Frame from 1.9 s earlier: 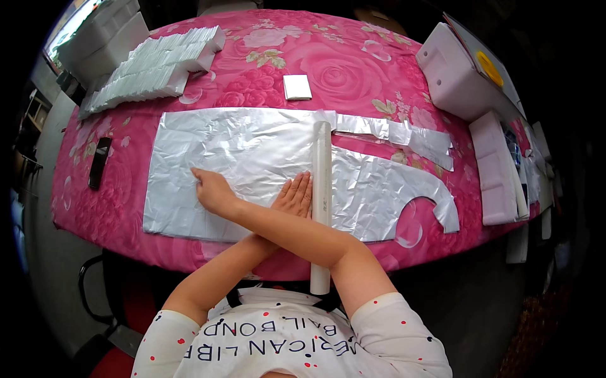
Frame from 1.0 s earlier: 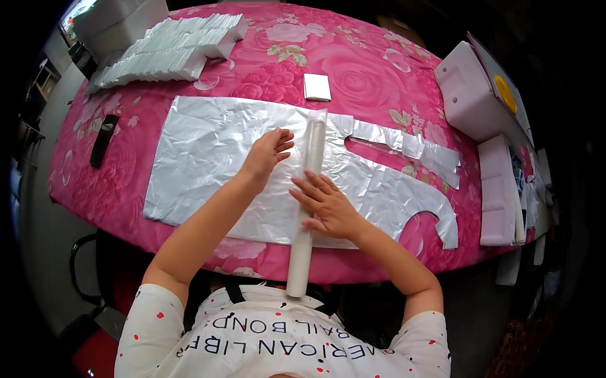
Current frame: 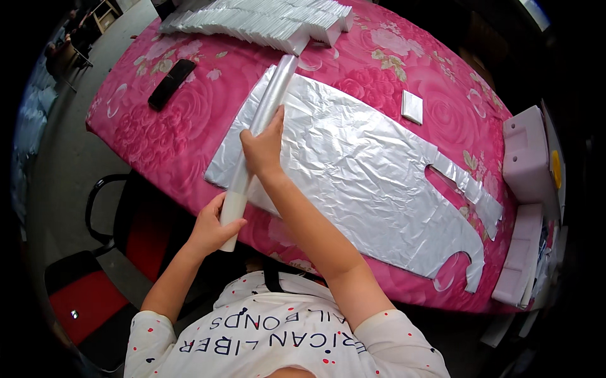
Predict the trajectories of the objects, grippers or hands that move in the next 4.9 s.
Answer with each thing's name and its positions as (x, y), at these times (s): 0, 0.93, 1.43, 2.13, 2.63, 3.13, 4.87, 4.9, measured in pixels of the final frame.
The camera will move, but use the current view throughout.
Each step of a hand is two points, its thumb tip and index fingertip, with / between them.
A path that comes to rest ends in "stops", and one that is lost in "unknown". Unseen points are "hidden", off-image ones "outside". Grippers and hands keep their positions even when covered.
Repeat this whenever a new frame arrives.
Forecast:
white plastic pipe: (256, 149) (338, 196) (322, 227) (290, 254) (357, 224) (403, 157) stops
thin translucent plastic apron: (265, 125) (362, 173) (341, 210) (396, 199) (367, 196) (381, 188) (363, 212) (363, 212)
left hand: (246, 222)/(237, 194) (305, 234)/(305, 235) (278, 265)/(283, 272) (244, 282)/(252, 276) (333, 221)/(354, 204) (334, 274)/(355, 240) (320, 272)/(333, 263) (320, 271)/(333, 263)
right hand: (245, 128)/(275, 105) (339, 178)/(346, 170) (397, 164)/(391, 165) (451, 174)/(448, 176) (412, 160)/(410, 162) (409, 152)/(407, 154) (365, 241)/(355, 222) (364, 243)/(355, 225)

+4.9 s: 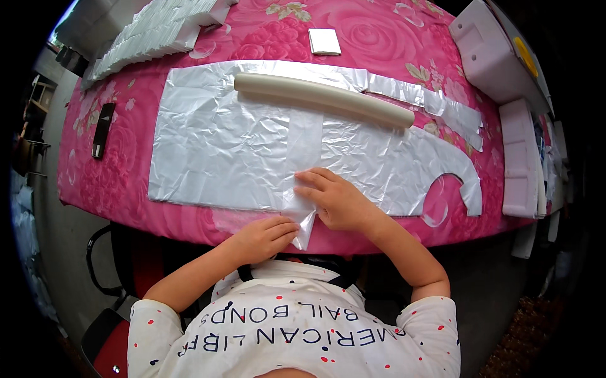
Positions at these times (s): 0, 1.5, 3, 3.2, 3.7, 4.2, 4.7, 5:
thin translucent plastic apron: (303, 170) (306, 145) (309, 159) (310, 160) (297, 150) (234, 243) (336, 36) (332, 39)
left hand: (287, 246)/(296, 233) (297, 180)/(303, 149) (322, 186)/(306, 138) (324, 190)/(304, 137) (248, 239)/(253, 228) (241, 259)/(239, 248) (240, 243)/(236, 227) (236, 237)/(233, 221)
right hand: (320, 202)/(300, 186) (315, 168)/(307, 140) (317, 166)/(320, 172) (316, 173)/(324, 172) (271, 173)/(278, 134) (235, 249)/(229, 231) (338, 37)/(343, 43) (333, 57)/(345, 49)

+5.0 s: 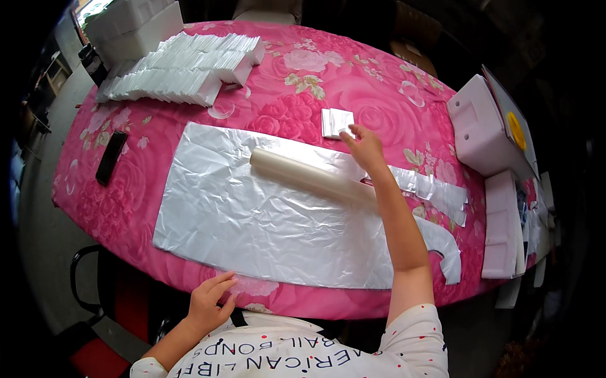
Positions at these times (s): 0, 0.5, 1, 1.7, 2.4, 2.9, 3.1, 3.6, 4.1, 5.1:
white plastic pipe: (324, 180) (302, 232) (320, 235) (325, 243) (341, 250) (331, 248) (331, 248) (341, 253) stops
thin translucent plastic apron: hidden (333, 220) (333, 220) (339, 225) (367, 251) (267, 214) (287, 226) (287, 226) (284, 209) (270, 203)
left hand: (235, 297)/(235, 282) (311, 276)/(315, 245) (326, 277)/(338, 253) (330, 287)/(339, 265) (353, 279)/(355, 255) (179, 201)/(179, 188) (256, 221)/(265, 204) (324, 248)/(332, 220) (321, 247)/(328, 220) (326, 248)/(334, 220)
right hand: (340, 140)/(351, 131) (330, 273)/(335, 250) (452, 258)/(460, 250) (444, 247)/(449, 238) (364, 276)/(369, 271) (320, 308)/(339, 305) (315, 310)/(331, 309) (330, 294)/(340, 294) (384, 158)/(375, 157) (169, 205)/(173, 187)

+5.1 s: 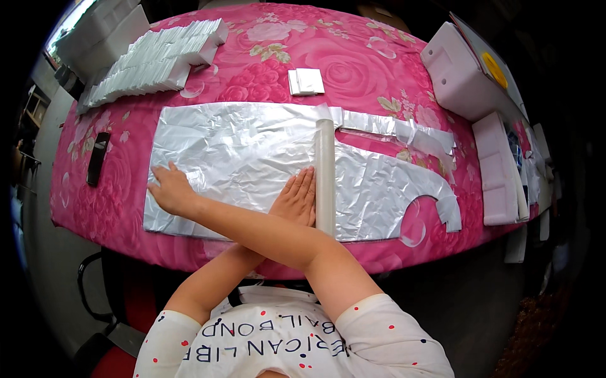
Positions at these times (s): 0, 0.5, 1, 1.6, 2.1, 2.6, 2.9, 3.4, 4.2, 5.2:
white plastic pipe: (325, 200) (321, 205) (274, 198) (168, 188) (170, 188) (217, 184) (232, 184) (252, 209) (241, 249) (285, 203)
thin translucent plastic apron: (244, 168) (236, 170) (242, 176) (181, 168) (190, 146) (234, 142) (248, 145) (269, 180) (254, 228) (287, 180)
left hand: (310, 206)/(312, 175) (284, 115)/(297, 123) (202, 128)/(226, 131) (176, 254)/(154, 237) (159, 266)/(197, 247) (227, 268)/(235, 254) (229, 266)/(246, 254) (228, 233)/(247, 249) (229, 284)/(234, 285) (272, 248)/(277, 229)
right hand: (150, 189)/(153, 172) (327, 219)/(328, 196) (247, 251)/(234, 215) (164, 214)/(154, 189) (155, 161)/(163, 148) (205, 169)/(205, 151) (220, 173)/(223, 155) (250, 182)/(257, 172) (287, 169)/(288, 173) (308, 129)/(310, 134)

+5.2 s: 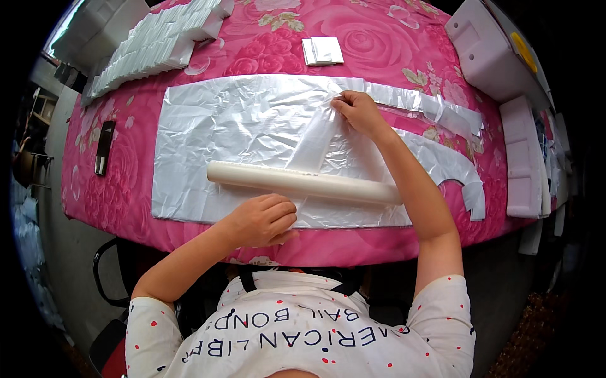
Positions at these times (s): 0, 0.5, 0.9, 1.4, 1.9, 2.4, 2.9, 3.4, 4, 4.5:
white plastic pipe: (305, 183) (305, 186) (404, 141) (313, 158) (316, 117) stops
thin translucent plastic apron: (309, 156) (306, 157) (305, 162) (309, 176) (306, 186) (307, 193) (310, 158) (312, 155) (312, 160) (311, 199)
left hand: (290, 232)/(295, 211) (303, 261)/(307, 216) (303, 259)/(309, 216) (314, 269)/(318, 232) (289, 260)/(296, 244) (288, 241)/(304, 207) (300, 189)/(293, 156) (315, 208)/(307, 169) (298, 190)/(307, 171) (290, 221)/(305, 200)
right hand: (332, 102)/(334, 107) (316, 186)/(310, 160) (402, 157)/(407, 133) (331, 169)/(318, 146) (325, 200)/(303, 187) (321, 213)/(309, 200) (322, 173)/(324, 185) (319, 183)/(326, 169) (333, 176)/(314, 165) (326, 205)/(316, 197)

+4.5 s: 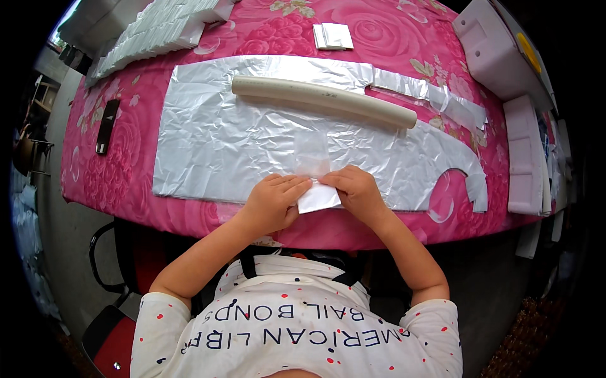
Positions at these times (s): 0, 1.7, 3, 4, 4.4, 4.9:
white plastic pipe: (326, 97) (326, 97) (326, 97) (327, 144) (327, 162) (344, 156)
thin translucent plastic apron: (316, 180) (310, 150) (323, 49) (346, 37) stops
left hand: (295, 201)/(311, 180) (267, 213)/(256, 181) (245, 225)/(242, 203) unknown
right hand: (331, 187)/(321, 178) (282, 168)/(286, 134) (336, 51)/(334, 54) (337, 184)/(337, 159) (460, 161)/(465, 150) (385, 164)/(391, 142)

